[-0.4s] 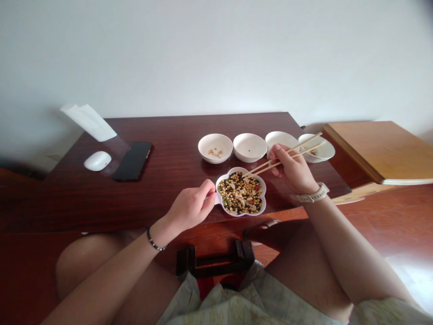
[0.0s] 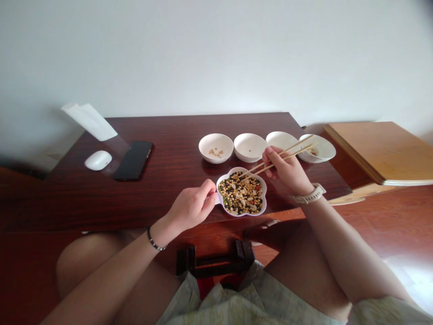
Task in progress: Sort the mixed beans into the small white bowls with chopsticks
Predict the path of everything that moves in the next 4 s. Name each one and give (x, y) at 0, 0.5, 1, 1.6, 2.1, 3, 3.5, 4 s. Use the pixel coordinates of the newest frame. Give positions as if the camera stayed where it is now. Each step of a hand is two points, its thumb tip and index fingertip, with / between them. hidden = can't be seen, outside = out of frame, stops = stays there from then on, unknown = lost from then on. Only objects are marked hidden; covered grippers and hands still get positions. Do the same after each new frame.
right hand: (266, 147)/(266, 164) (265, 150)/(264, 165) (264, 150)/(263, 165) (265, 150)/(262, 165) (263, 151)/(262, 165) (270, 145)/(271, 159) (274, 145)/(261, 145) (273, 146)/(266, 162)

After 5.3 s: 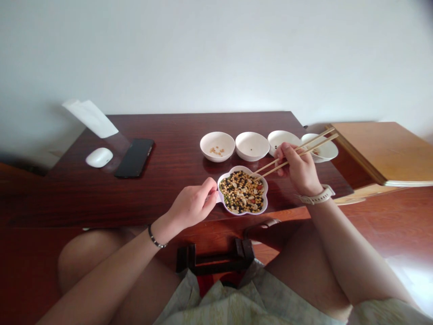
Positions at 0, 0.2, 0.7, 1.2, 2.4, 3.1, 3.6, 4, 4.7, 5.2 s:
pair of wooden chopsticks: (295, 153) (290, 156) (283, 158) (285, 159) (280, 161) (289, 150) (271, 133) (278, 142) (283, 160) (277, 161)
right hand: (282, 142)/(280, 160) (277, 145)/(276, 163) (272, 148)/(271, 165) (274, 147)/(275, 164) (271, 149)/(272, 165) (280, 135)/(279, 152) (272, 113)/(264, 133) (275, 124)/(268, 142) (274, 147)/(273, 164) (269, 150)/(268, 166)

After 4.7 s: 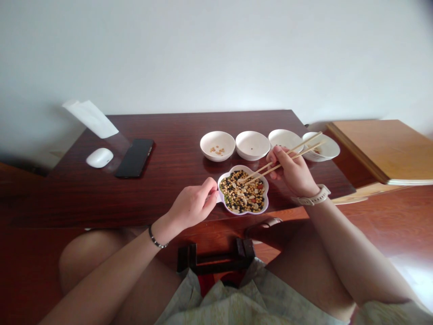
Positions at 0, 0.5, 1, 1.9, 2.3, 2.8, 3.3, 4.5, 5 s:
pair of wooden chopsticks: (283, 159) (278, 160) (282, 158) (276, 139) (287, 153) (276, 160) stops
right hand: (275, 146)/(274, 163) (269, 149)/(268, 165) (275, 142)/(275, 160) (274, 121)/(266, 138) (278, 139)/(273, 156) (268, 148)/(266, 163) (272, 143)/(273, 161) (268, 146)/(271, 163) (268, 148)/(270, 164)

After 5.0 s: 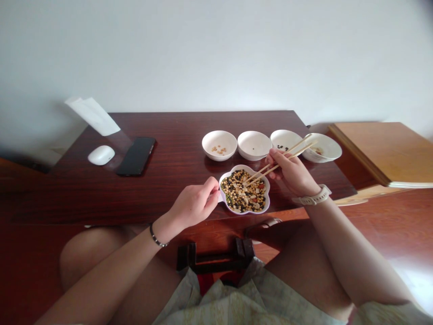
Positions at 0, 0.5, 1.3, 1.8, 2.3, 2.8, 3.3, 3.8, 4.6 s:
pair of wooden chopsticks: (279, 161) (286, 158) (391, 148) (351, 143) (284, 157) (282, 155) (285, 156) (284, 156) (287, 154)
right hand: (270, 148)/(272, 164) (279, 143)/(280, 160) (403, 134)/(375, 144) (354, 122)/(343, 139) (273, 146)/(272, 164) (271, 145)/(269, 163) (273, 145)/(272, 163) (272, 146)/(272, 164) (277, 142)/(276, 161)

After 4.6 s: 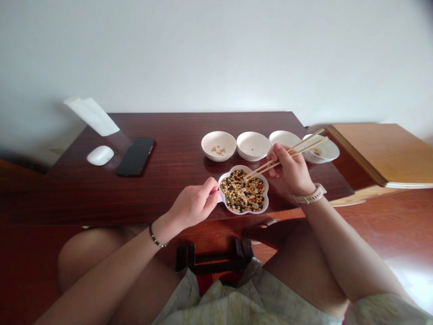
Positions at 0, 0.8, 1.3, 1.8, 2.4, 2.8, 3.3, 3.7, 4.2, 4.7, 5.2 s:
pair of wooden chopsticks: (286, 155) (322, 145) (384, 153) (364, 152) (336, 151) (299, 160) (280, 163) (280, 166) (277, 166) (272, 168) (271, 168)
left hand: (216, 194)/(214, 196) (216, 194)/(213, 197) (216, 193)/(213, 197) (216, 192)/(214, 196) (217, 190)/(213, 195) (213, 183)/(214, 188) (211, 185)/(209, 184) (208, 188)/(211, 184) (210, 183)/(211, 184) (211, 182)/(211, 185) (210, 179)/(210, 185)
right hand: (276, 143)/(274, 162) (319, 127)/(313, 146) (389, 144)/(380, 149) unknown

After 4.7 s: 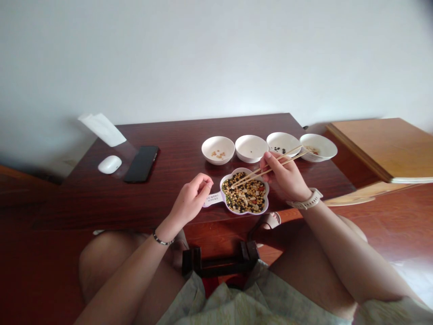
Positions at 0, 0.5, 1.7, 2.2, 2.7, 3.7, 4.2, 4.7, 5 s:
pair of wooden chopsticks: (269, 168) (267, 169) (265, 172) (267, 174) (266, 176) (363, 141) (389, 149) (330, 154) (295, 157)
right hand: (266, 154)/(262, 169) (263, 155)/(259, 170) (262, 158)/(258, 174) (261, 160)/(261, 177) (258, 165)/(257, 180) (375, 122)/(357, 140) (415, 137)/(385, 146) unknown

